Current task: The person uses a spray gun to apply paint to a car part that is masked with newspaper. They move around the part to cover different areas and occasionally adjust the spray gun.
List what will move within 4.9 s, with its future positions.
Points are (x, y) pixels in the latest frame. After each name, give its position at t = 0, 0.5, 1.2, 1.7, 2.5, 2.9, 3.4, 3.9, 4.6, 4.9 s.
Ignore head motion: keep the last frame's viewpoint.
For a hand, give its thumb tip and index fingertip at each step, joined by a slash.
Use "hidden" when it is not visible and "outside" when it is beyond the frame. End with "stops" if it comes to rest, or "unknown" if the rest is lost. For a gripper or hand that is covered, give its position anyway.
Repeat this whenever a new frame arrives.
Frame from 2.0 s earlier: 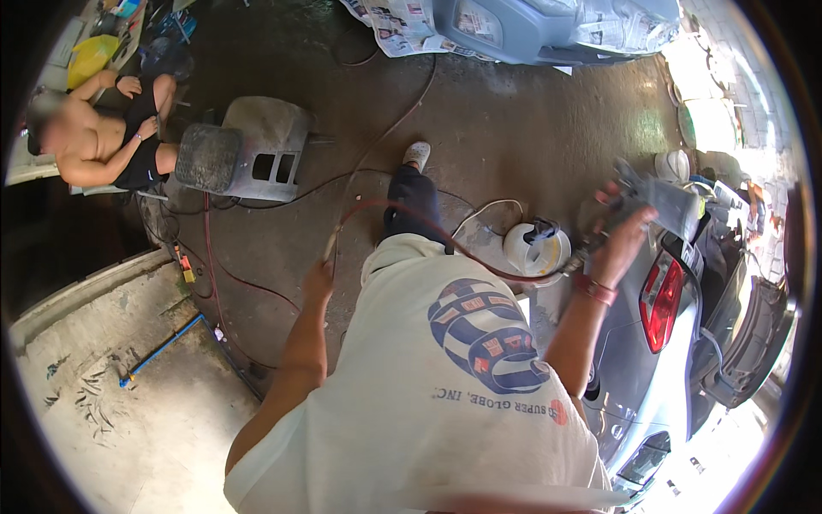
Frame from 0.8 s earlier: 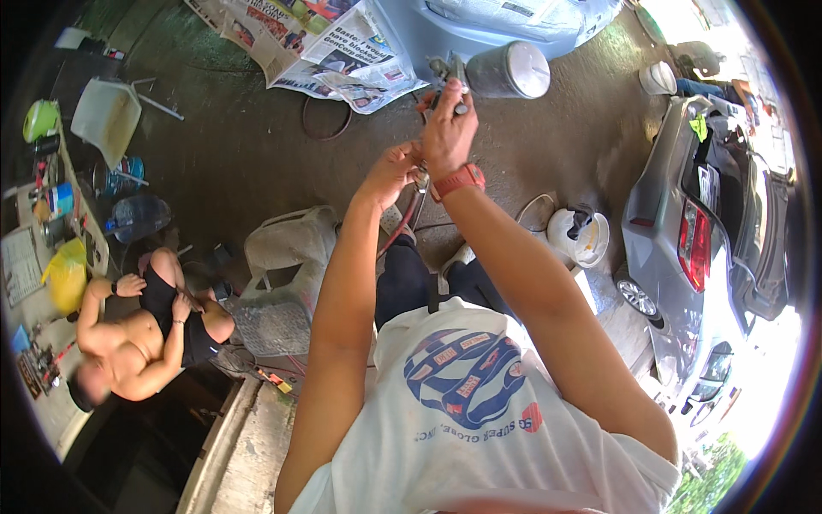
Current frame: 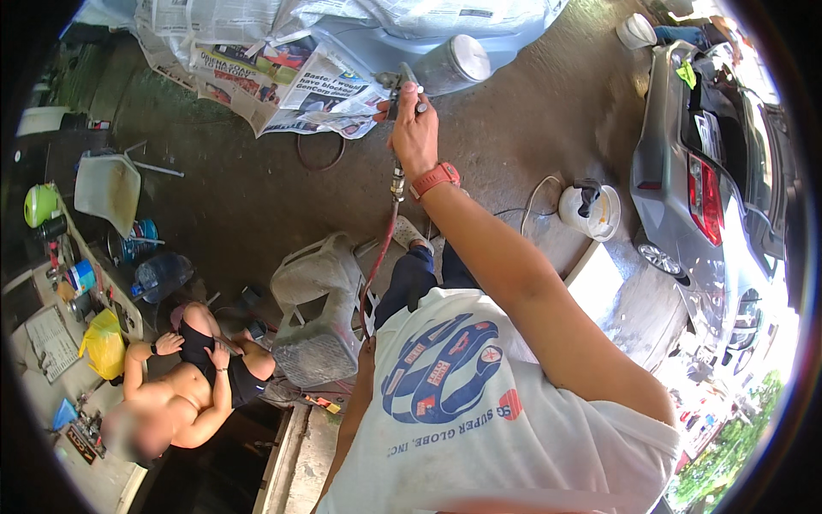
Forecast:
metal spray gun with paint cup: (414, 77) (497, 63) (521, 87) (414, 95) (440, 114) (445, 137) (480, 130) (458, 126) (509, 122) (458, 135)
red air hose: (383, 251) (406, 250) (405, 249) (337, 270) (330, 279) (369, 285) (405, 270) (422, 280) (439, 241) (437, 252)
left hand: (371, 329)/(376, 337) (361, 304)/(362, 314) (358, 300)/(352, 309) (221, 344)/(223, 353) (233, 330)/(234, 338) (247, 321)/(246, 328) (389, 307)/(382, 318) (404, 305)/(395, 315) (441, 278)/(423, 259) (439, 271)/(423, 251)
right hand: (412, 79)/(393, 92) (504, 59)/(474, 83) (518, 92)/(504, 102) (419, 99)/(394, 107) (450, 123)/(418, 124) (439, 137)/(440, 134) (472, 131)/(475, 126) (459, 135)/(454, 127) (507, 123)/(504, 116) (460, 147)/(455, 139)

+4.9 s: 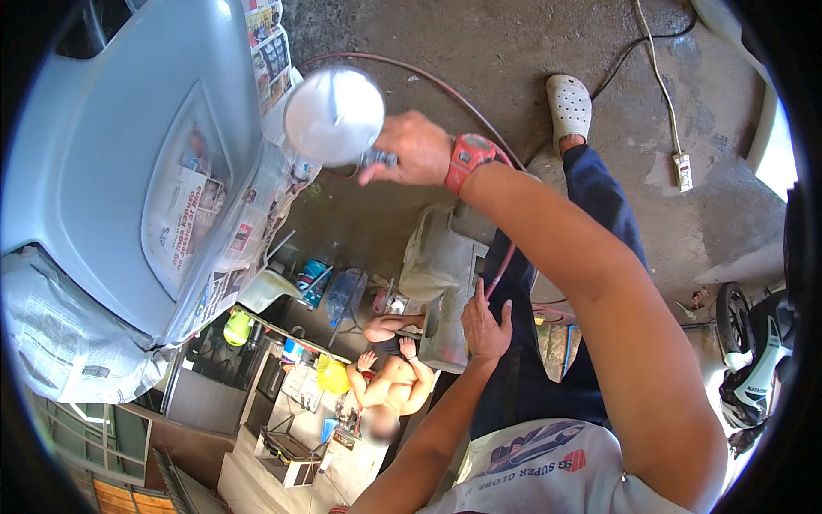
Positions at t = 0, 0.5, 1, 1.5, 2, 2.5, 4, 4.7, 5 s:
metal spray gun with paint cup: (339, 149) (343, 2) (232, 29) (125, 184) hidden hidden hidden hidden hidden
red air hose: (506, 260) (524, 233) (553, 242) (558, 257) (579, 216) (634, 261) (577, 235) (524, 217) (581, 226)
left hand: (510, 301)/(479, 279) (518, 296)/(489, 274) (513, 300)/(510, 292) (511, 316)/(508, 310) (504, 330)/(503, 317) (508, 360)/(506, 347) (449, 330)/(452, 327) (413, 318)/(412, 316) (482, 321)/(474, 326)
right hand: (357, 184)/(350, 146) (323, 39)/(324, 0) (213, 77)/(276, 25) (112, 273)/(156, 135) unknown

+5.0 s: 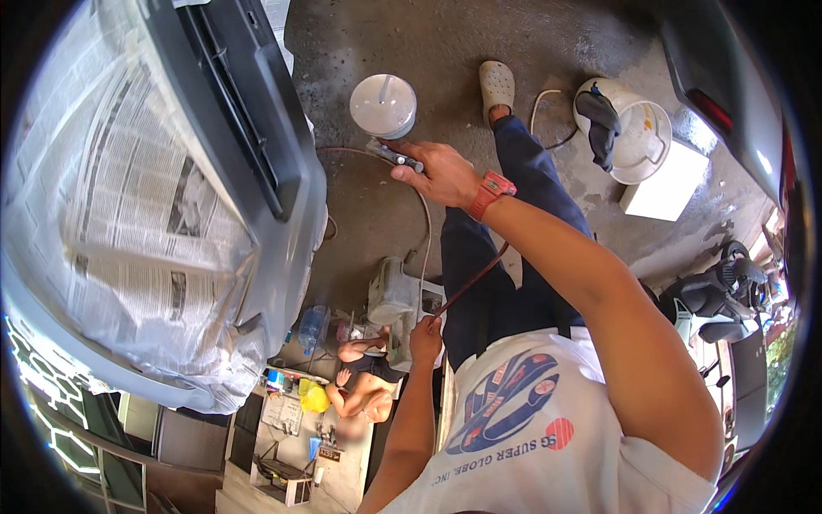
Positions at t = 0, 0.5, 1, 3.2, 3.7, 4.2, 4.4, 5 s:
metal spray gun with paint cup: (384, 146) (553, 67) (632, 292) (541, 156) outside hidden hidden hidden
red air hose: (475, 278) (509, 235) (486, 262) (509, 249) (474, 185) (490, 67) outside hidden
left hand: (439, 318)/(435, 322) (460, 293)/(455, 296) (423, 310)/(418, 307) (473, 305)/(468, 303) (428, 267)/(427, 266) (417, 119)/(412, 128) (430, 7)/(420, 21) outside
right hand: (390, 171)/(390, 142) (557, 104)/(549, 60) (617, 337)/(620, 266) (549, 192)/(537, 144) outside unknown

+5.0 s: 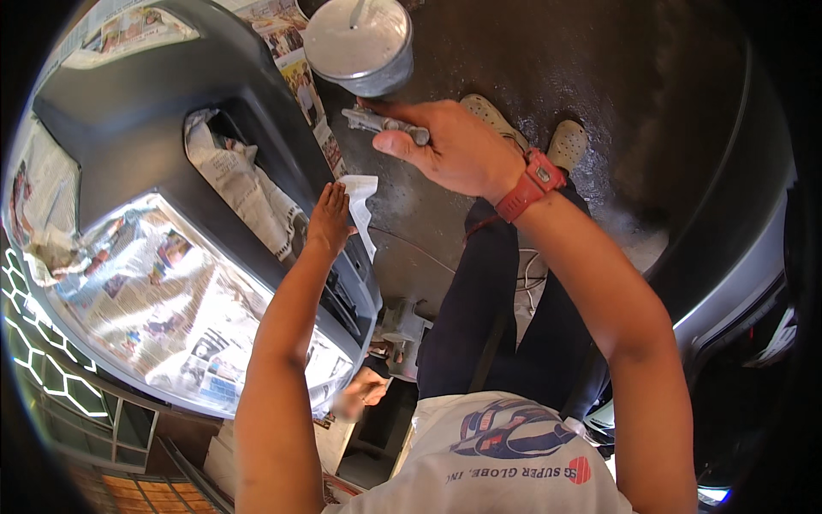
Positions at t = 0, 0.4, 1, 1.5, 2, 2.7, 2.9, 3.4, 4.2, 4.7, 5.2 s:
metal spray gun with paint cup: (375, 116) (371, 57) (315, 35) outside (329, 4) outside (309, 11) outside outside hidden outside
red air hose: (480, 226) (448, 178) (417, 130) hidden hidden hidden hidden hidden hidden hidden outside
left hand: (356, 227)/(346, 191) (281, 69)/(266, 42) (289, 78)/(274, 50) (405, 190)/(381, 171) (317, 123)/(289, 88) (593, 223)/(552, 183) (594, 219)/(554, 182) (588, 209)/(550, 177) (588, 205)/(549, 175) (591, 205)/(553, 176) (595, 209)/(558, 182)
right hand: (369, 141)/(371, 112) (363, 79)/(361, 52) (302, 46)/(321, 39) outside/(330, 12) (331, 3)/(337, 18) outside (312, 10)/(322, 20) outside outside unknown

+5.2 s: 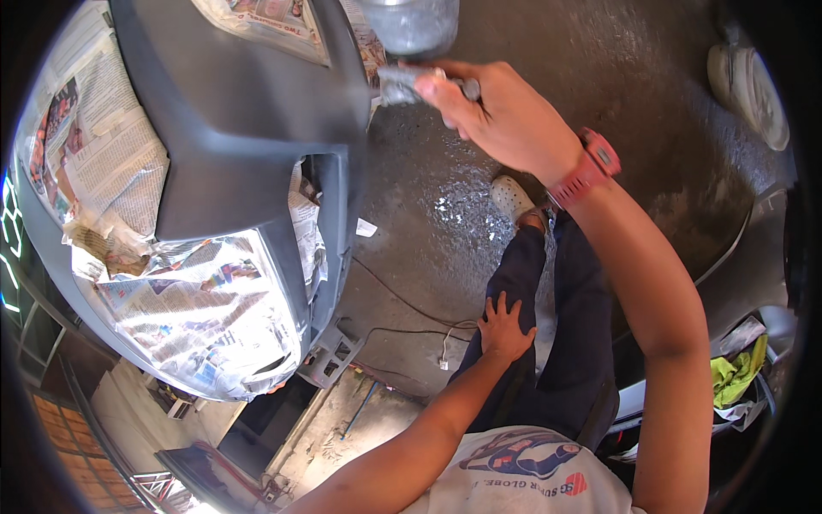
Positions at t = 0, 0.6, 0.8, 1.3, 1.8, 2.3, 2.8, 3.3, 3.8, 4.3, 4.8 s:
metal spray gun with paint cup: (403, 75) (438, 161) (435, 108) outside (522, 185) (331, 130) (205, 196) (166, 262) (41, 191) (58, 122) hidden
red air hose: (537, 209) (544, 176) (546, 166) (550, 141) hidden hidden hidden outside outside (455, 511) hidden
left hand: (532, 330)/(516, 302) (531, 332)/(516, 303) (531, 332)/(516, 303) (541, 324)/(521, 296) (376, 183)/(332, 165) (529, 310)/(510, 278) (491, 294)/(485, 247) (433, 378)/(438, 300) (513, 302)/(511, 285) (507, 305)/(504, 302) (487, 204)/(488, 200)
right hand: (414, 86)/(419, 84) (446, 174)/(439, 159) (441, 122)/(442, 117) outside (530, 222)/(505, 168) (325, 205)/(361, 121) (189, 274)/(257, 186) (99, 340)/(190, 313) unknown

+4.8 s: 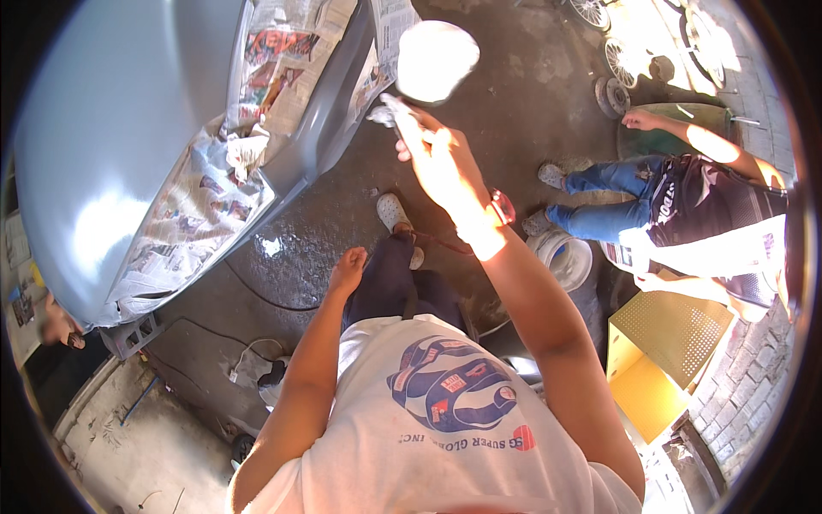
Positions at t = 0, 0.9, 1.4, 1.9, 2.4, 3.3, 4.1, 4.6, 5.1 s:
metal spray gun with paint cup: (398, 108) (496, 77) (488, 82) (493, 65) outside (550, 18) (586, 22) (570, 14) (547, 30)
red air hose: (443, 243) (549, 179) (578, 180) (602, 156) (624, 133) hidden (588, 130) (564, 129) (553, 130)
left hand: (362, 251)/(359, 250) (431, 342)/(421, 336) (531, 347)/(518, 344) (573, 347)/(559, 345) (566, 344)/(553, 340) (563, 308)/(543, 299) (603, 90)/(599, 87) (580, 78)/(573, 73) (598, 229)/(566, 230)
right hand: (401, 128)/(398, 114) (512, 86)/(487, 80) (503, 88)/(477, 83) (511, 73)/(494, 104) outside (561, 35)/(547, 38) (616, 17)/(584, 40) (597, 16)/(571, 35) (561, 39)/(535, 28)

